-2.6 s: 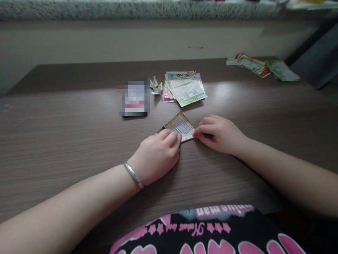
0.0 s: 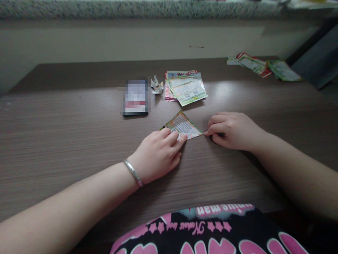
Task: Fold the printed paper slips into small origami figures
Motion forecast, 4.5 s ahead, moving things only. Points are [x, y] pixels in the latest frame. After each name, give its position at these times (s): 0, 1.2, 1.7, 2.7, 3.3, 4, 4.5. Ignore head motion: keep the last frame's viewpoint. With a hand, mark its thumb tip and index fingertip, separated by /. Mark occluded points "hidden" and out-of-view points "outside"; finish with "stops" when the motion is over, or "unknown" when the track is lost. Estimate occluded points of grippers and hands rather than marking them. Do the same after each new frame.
left hand: [181, 152]/[186, 138] [183, 150]/[191, 138] [183, 151]/[191, 138] [169, 146]/[175, 142] [167, 146]/[169, 145] [173, 147]/[183, 139] [164, 145]/[171, 145]
right hand: [213, 134]/[207, 137] [198, 140]/[194, 140] [197, 141]/[195, 140] [200, 141]/[197, 141] [200, 142]/[193, 140] [200, 141]/[191, 139] [210, 138]/[206, 142]

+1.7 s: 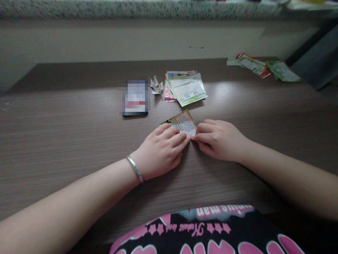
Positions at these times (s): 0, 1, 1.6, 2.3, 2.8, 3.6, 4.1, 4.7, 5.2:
folded printed paper slip: [183, 123] [182, 126] [182, 126] [183, 125] [184, 129] [187, 131] [185, 141] [194, 133] [196, 132]
left hand: [183, 152]/[192, 140] [170, 147]/[175, 143] [168, 148]/[170, 146] [174, 149]/[183, 141] [165, 146]/[172, 146] [172, 148]/[182, 140] [174, 148]/[181, 139] [177, 153]/[184, 146] [176, 154]/[185, 143]
right hand: [197, 142]/[195, 141] [200, 142]/[197, 142] [200, 143]/[193, 141] [200, 142]/[191, 140] [210, 139]/[206, 144] [210, 136]/[198, 131] [203, 146]/[195, 143] [202, 147]/[204, 144] [201, 139]/[206, 141]

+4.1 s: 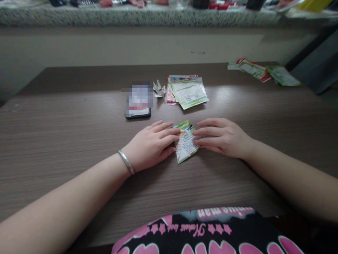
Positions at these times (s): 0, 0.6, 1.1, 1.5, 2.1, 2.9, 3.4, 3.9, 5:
folded printed paper slip: [185, 141] [194, 133] [196, 133] [195, 131] [194, 132] [196, 134] [194, 135] stops
left hand: [175, 148]/[181, 139] [177, 153]/[184, 147] [176, 153]/[185, 144] [176, 154]/[188, 144] [184, 162]/[187, 141] [180, 155]/[192, 146] [180, 152]/[192, 145] [180, 152]/[189, 144] [179, 152]/[186, 145]
right hand: [202, 147]/[195, 143] [201, 148]/[204, 145] [201, 139]/[205, 142] [199, 135]/[204, 138] [199, 132]/[204, 133] [198, 138]/[202, 137] [193, 138]/[198, 140] stops

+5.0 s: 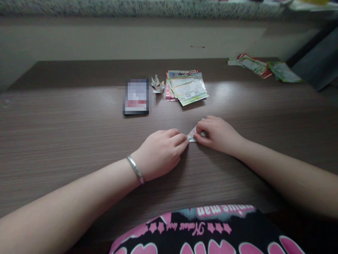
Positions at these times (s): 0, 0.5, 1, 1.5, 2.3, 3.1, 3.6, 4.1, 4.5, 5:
folded printed paper slip: [194, 133] [194, 134] [194, 135] [194, 134] [195, 132] [196, 127] [194, 128] [192, 125] [188, 126] [187, 125]
left hand: [181, 152]/[188, 145] [179, 151]/[184, 147] [173, 147]/[180, 149] [180, 150]/[187, 147] [183, 152]/[193, 144] [183, 152]/[195, 142] [182, 155]/[194, 145] [186, 156]/[196, 143] [185, 156]/[192, 143] [185, 156]/[192, 142]
right hand: [194, 135]/[200, 137] [195, 136]/[200, 137] [195, 137]/[200, 138] [195, 137]/[200, 138] [195, 136]/[199, 136] [197, 132]/[196, 124] [199, 128]/[197, 123] [198, 126]/[199, 122] [200, 130]/[196, 130] [198, 129]/[192, 128]

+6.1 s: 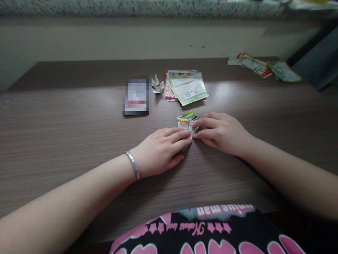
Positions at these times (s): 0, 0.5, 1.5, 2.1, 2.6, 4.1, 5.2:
folded printed paper slip: [187, 124] [188, 126] [189, 128] [193, 127] [194, 129] [190, 132] [191, 133]
left hand: [183, 155]/[192, 143] [181, 155]/[188, 148] [179, 157]/[187, 144] [179, 151]/[187, 141] [181, 150]/[192, 139] [171, 146]/[179, 138] [166, 141]/[174, 143]
right hand: [199, 138]/[195, 138] [204, 130]/[200, 130] [200, 141]/[194, 142] [196, 145]/[188, 144] [197, 141]/[192, 143] [195, 144]/[189, 142] [194, 145]/[178, 142]

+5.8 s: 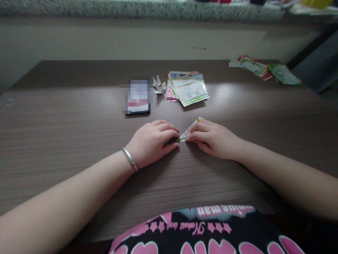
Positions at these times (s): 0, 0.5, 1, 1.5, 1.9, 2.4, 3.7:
folded printed paper slip: [191, 129] [191, 128] [191, 128] [193, 128] [192, 128] [190, 126] [201, 130]
left hand: [179, 144]/[179, 137] [181, 142]/[178, 141] [179, 138]/[178, 141] [174, 147]/[183, 146] [174, 147]/[181, 146] [179, 148]/[187, 147] [183, 156]/[199, 150]
right hand: [195, 141]/[187, 142] [195, 140]/[188, 141] [195, 140]/[185, 141] [198, 141]/[187, 141] [197, 141]/[187, 141] [200, 136]/[194, 143] [217, 125]/[215, 132]

